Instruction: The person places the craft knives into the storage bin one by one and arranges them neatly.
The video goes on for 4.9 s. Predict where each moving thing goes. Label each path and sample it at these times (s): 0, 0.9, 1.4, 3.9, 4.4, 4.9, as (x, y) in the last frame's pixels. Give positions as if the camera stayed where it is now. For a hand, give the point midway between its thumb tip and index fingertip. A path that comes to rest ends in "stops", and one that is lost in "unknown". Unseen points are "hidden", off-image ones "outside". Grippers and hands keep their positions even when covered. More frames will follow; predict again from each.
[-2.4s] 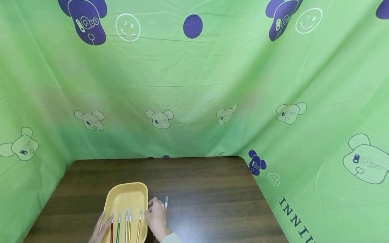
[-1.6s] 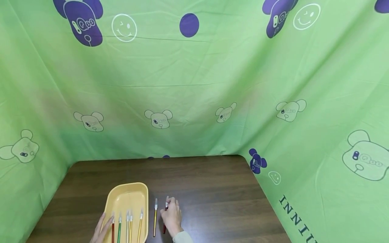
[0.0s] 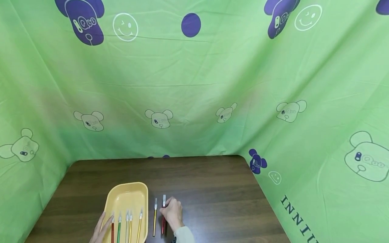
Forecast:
red craft knife: (163, 214) (156, 208) (143, 212) hidden (126, 227) (126, 227)
right hand: (174, 208) (167, 200) (154, 202) unknown

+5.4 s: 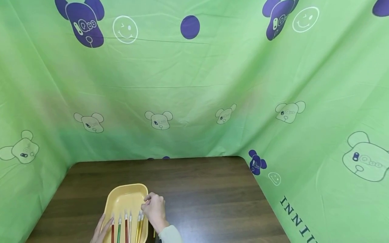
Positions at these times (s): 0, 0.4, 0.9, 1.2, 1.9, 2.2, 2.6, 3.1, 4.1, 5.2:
gold craft knife: (154, 230) (154, 230) (154, 230) (154, 230) (154, 230) (155, 218) (156, 218) (156, 217) (157, 214) (147, 209)
right hand: (154, 204) (159, 204) (163, 205) (164, 207) (164, 210) (166, 209) (167, 209) (167, 211) (167, 207) (159, 200)

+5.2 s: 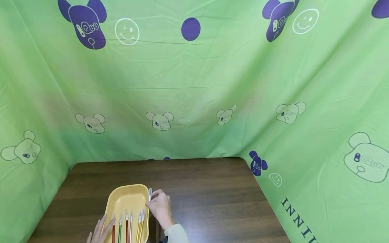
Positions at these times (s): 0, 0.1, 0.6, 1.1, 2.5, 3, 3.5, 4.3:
gold craft knife: (148, 209) (145, 210) (135, 214) (128, 220) hidden hidden (120, 231) (120, 231)
right hand: (160, 200) (157, 201) (147, 205) (140, 211) unknown

